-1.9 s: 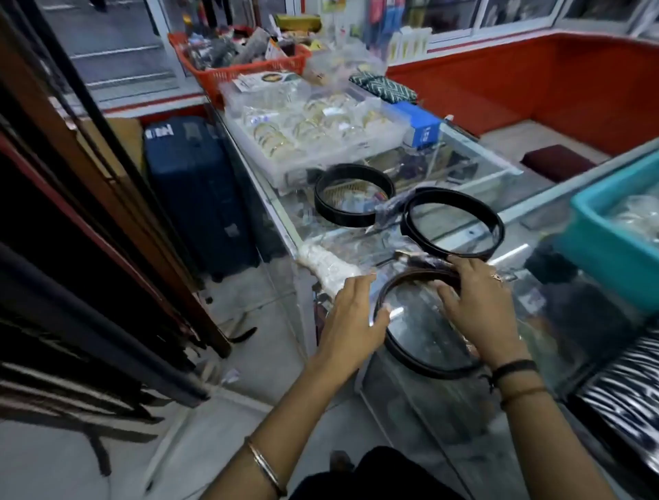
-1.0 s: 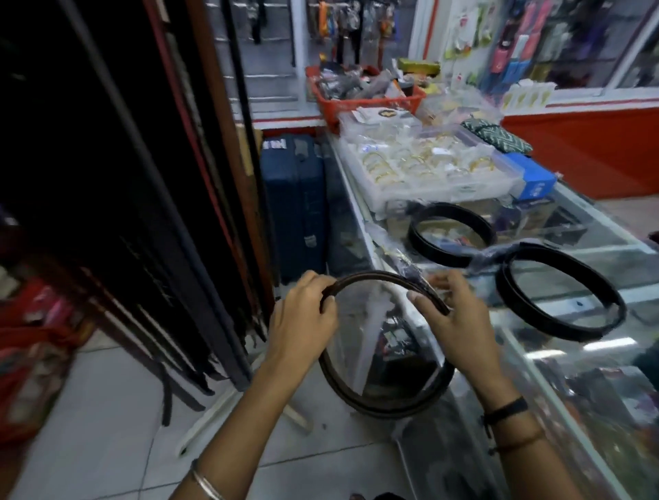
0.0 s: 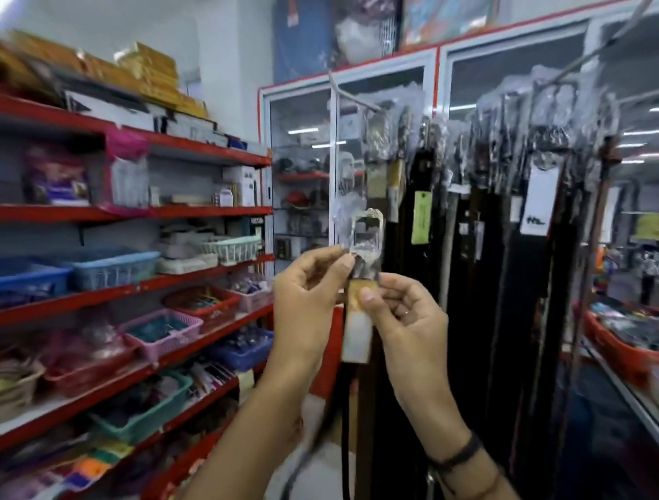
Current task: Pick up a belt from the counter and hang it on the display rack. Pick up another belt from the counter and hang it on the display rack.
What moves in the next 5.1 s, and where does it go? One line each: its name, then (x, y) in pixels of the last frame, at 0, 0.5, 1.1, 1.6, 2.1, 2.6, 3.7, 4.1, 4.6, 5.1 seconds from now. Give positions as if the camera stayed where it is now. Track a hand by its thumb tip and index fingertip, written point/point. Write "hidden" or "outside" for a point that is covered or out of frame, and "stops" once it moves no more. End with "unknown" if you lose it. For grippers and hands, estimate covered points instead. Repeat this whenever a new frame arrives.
brown belt with gold buckle: (352, 356) (343, 234) (344, 237) (358, 258) (374, 246) stops
left hand: (351, 258)/(353, 248) (306, 109)/(307, 107) (330, 126)/(328, 129) (342, 157)/(343, 150) (586, 332)/(592, 318) outside outside outside outside outside
right hand: (362, 287)/(372, 275) (330, 122)/(336, 117) (345, 138)/(352, 136) (385, 173)/(381, 165) (639, 350)/(629, 329) outside outside outside outside outside

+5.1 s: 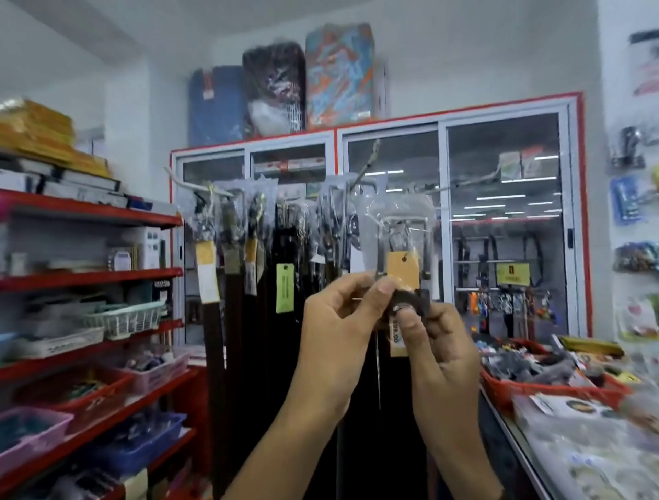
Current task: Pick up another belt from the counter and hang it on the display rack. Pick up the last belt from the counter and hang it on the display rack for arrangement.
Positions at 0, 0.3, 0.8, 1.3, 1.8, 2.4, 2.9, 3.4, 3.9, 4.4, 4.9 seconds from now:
black belt with yellow tag: (404, 376) (388, 306) (374, 300) (369, 312) (377, 271) (377, 271) (377, 271) (377, 271) (377, 271) (377, 271) hidden
black belt with white tag: outside outside outside outside outside outside outside outside outside outside (407, 338)
left hand: (394, 280)/(402, 288) (379, 188)/(385, 199) (367, 177)/(374, 189) (357, 204)/(362, 215) (414, 285)/(411, 276) outside outside outside outside (465, 373)/(468, 372) (392, 212)/(394, 208)
right hand: (409, 313)/(400, 310) (395, 214)/(384, 221) (380, 196)/(381, 218) (364, 225)/(362, 248) (437, 301)/(439, 286) outside outside outside outside (490, 391)/(506, 379) (401, 225)/(429, 182)

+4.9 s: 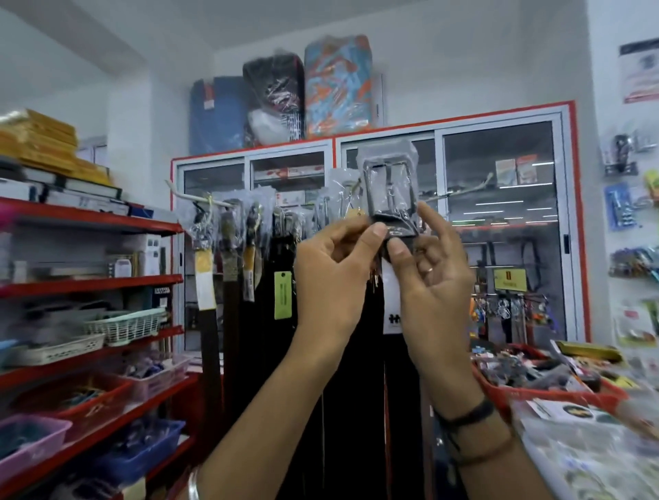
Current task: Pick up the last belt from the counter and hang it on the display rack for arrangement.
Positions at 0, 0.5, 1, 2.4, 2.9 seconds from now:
brown belt with gold buckle: (210, 345) (210, 345) (210, 345) (210, 345) (196, 374)
black belt with white tag: (396, 345) (372, 327) (361, 342) stops
left hand: (381, 226)/(383, 222) (365, 205)/(353, 174) (344, 221)/(345, 187) (188, 277)/(184, 238) (217, 275)/(210, 235)
right hand: (389, 238)/(415, 197) (377, 214)/(392, 193) (371, 235)/(388, 186) (209, 329)/(212, 284) (230, 314)/(228, 274)

